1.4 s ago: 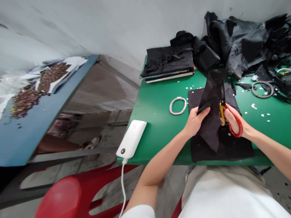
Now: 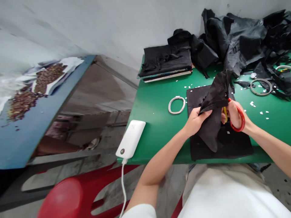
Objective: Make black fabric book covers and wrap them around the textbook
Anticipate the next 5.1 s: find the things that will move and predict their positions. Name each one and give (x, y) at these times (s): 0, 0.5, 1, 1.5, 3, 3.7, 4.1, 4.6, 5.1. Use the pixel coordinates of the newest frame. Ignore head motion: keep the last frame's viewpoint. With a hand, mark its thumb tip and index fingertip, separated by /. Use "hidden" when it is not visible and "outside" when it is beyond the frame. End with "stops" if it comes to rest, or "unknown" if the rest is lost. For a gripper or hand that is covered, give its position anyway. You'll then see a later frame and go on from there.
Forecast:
red and yellow scissors: (228, 102) (228, 101) (228, 101) (226, 102) (223, 106) (214, 123) (212, 136) (221, 120) (239, 89)
black fabric piece: (213, 111) (213, 111) (209, 111) (207, 111) (165, 114) (158, 125) stops
narrow black fabric strip: hidden hidden hidden hidden (229, 87) (229, 87) (217, 97) (202, 110) (200, 103)
left hand: (215, 109)/(212, 115) (215, 110)/(209, 116) (208, 109)/(206, 111) (206, 108)/(202, 111) (164, 100)/(164, 100) (205, 113)/(207, 92) (212, 129)/(217, 128) (195, 104)/(205, 121) (198, 105)/(200, 111)
right hand: (230, 102)/(225, 115) (228, 99)/(227, 113) (229, 97)/(226, 112) (228, 103)/(225, 113) (224, 104)/(225, 117) (213, 130)/(220, 131) (219, 142)/(226, 145) (241, 113)/(228, 131) (246, 84)/(239, 100)

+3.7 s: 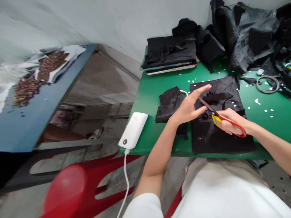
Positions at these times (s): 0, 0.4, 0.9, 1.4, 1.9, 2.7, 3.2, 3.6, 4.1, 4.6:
red and yellow scissors: (219, 117) (217, 129) (228, 113) (248, 83) (233, 90) stops
narrow black fabric strip: (221, 97) (216, 99) (208, 103) (205, 95) (178, 80) (179, 86) (180, 88) (194, 97) (210, 106) (212, 107)
left hand: (209, 108)/(212, 86) (215, 124)/(220, 123) (201, 97)/(208, 115) (203, 98)/(204, 105) (174, 82)/(181, 88) (170, 84)/(178, 85) (171, 85)/(178, 89) (187, 91)/(194, 101) (192, 90)/(197, 101) (183, 89)/(199, 102)
right hand: (217, 124)/(223, 127) (223, 136)/(228, 140) (249, 108)/(232, 126) (255, 78)/(244, 96) (233, 94)/(236, 89) (207, 126)/(200, 118) (206, 123)/(201, 115) (205, 128)/(200, 109) (216, 109)/(214, 108) (229, 95)/(231, 101)

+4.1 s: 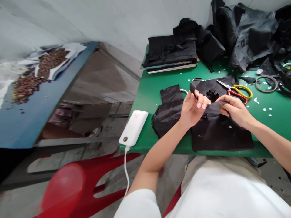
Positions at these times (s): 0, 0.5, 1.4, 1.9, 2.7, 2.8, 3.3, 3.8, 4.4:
narrow black fabric strip: (210, 104) (212, 104) (222, 100) (216, 95) (210, 95) (211, 95) (204, 94) (215, 105) (213, 106)
left hand: (193, 88)/(197, 99) (184, 87)/(200, 99) (217, 106)/(217, 109) (207, 100)/(214, 101) (199, 94)/(208, 82) (200, 95)/(208, 83) (200, 92)/(202, 77) (217, 103)/(226, 102) (218, 111)/(224, 94)
right hand: (216, 107)/(214, 106) (229, 93)/(230, 99) (231, 89)/(229, 97) (225, 91)/(220, 110) (221, 100)/(216, 105) (223, 103)/(218, 99) (221, 110)/(211, 104) (220, 107)/(213, 108) (220, 111)/(220, 114)

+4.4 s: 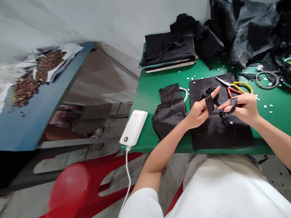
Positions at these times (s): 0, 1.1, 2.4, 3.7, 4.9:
narrow black fabric strip: (212, 104) (220, 110) (221, 111) (216, 105) (217, 104)
left hand: (218, 109)/(223, 92) (216, 115)/(230, 97) (216, 113)/(230, 110) (215, 103)/(214, 110) (220, 104)/(212, 107)
right hand: (219, 110)/(219, 112) (216, 111)/(229, 120) (218, 123)/(220, 126) (219, 106)/(224, 114) (219, 105)/(224, 112)

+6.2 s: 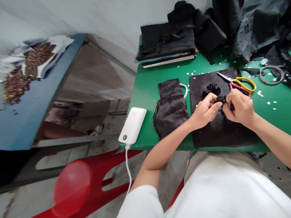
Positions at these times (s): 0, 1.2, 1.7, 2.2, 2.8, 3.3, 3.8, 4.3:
narrow black fabric strip: (221, 100) (224, 104) (225, 109) (225, 109) (218, 99) (218, 97) (219, 99) (221, 101)
left hand: (225, 104)/(216, 105) (222, 115)/(227, 117) (225, 117)/(227, 123) (227, 123)/(220, 127) (218, 104)/(210, 104) (215, 98)/(209, 101) (219, 97)/(210, 106) (221, 103)/(213, 110)
right hand: (225, 101)/(227, 108) (214, 96)/(229, 103) (215, 101)/(231, 105) (218, 104)/(230, 105) (225, 93)/(221, 92) (218, 94)/(223, 97) (218, 95)/(226, 105) (217, 96)/(224, 103)

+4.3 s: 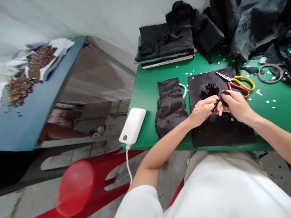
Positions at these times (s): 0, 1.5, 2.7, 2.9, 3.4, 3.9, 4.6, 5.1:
narrow black fabric strip: (219, 101) (214, 97) (213, 96) (214, 96) (212, 96) (211, 92) (215, 94) (213, 92)
left hand: (218, 103)/(211, 110) (215, 95)/(211, 98) (210, 96)/(214, 93) (207, 96)/(212, 94) (207, 93)/(209, 92) (210, 91)/(206, 97) (211, 96)/(214, 95) (208, 94)/(210, 91)
right hand: (215, 95)/(222, 103) (213, 101)/(214, 100) (215, 98)/(214, 98) (215, 98)/(214, 98) (216, 98)/(214, 98) (220, 95)/(216, 95) (222, 92)/(219, 96) (217, 98)/(223, 96)

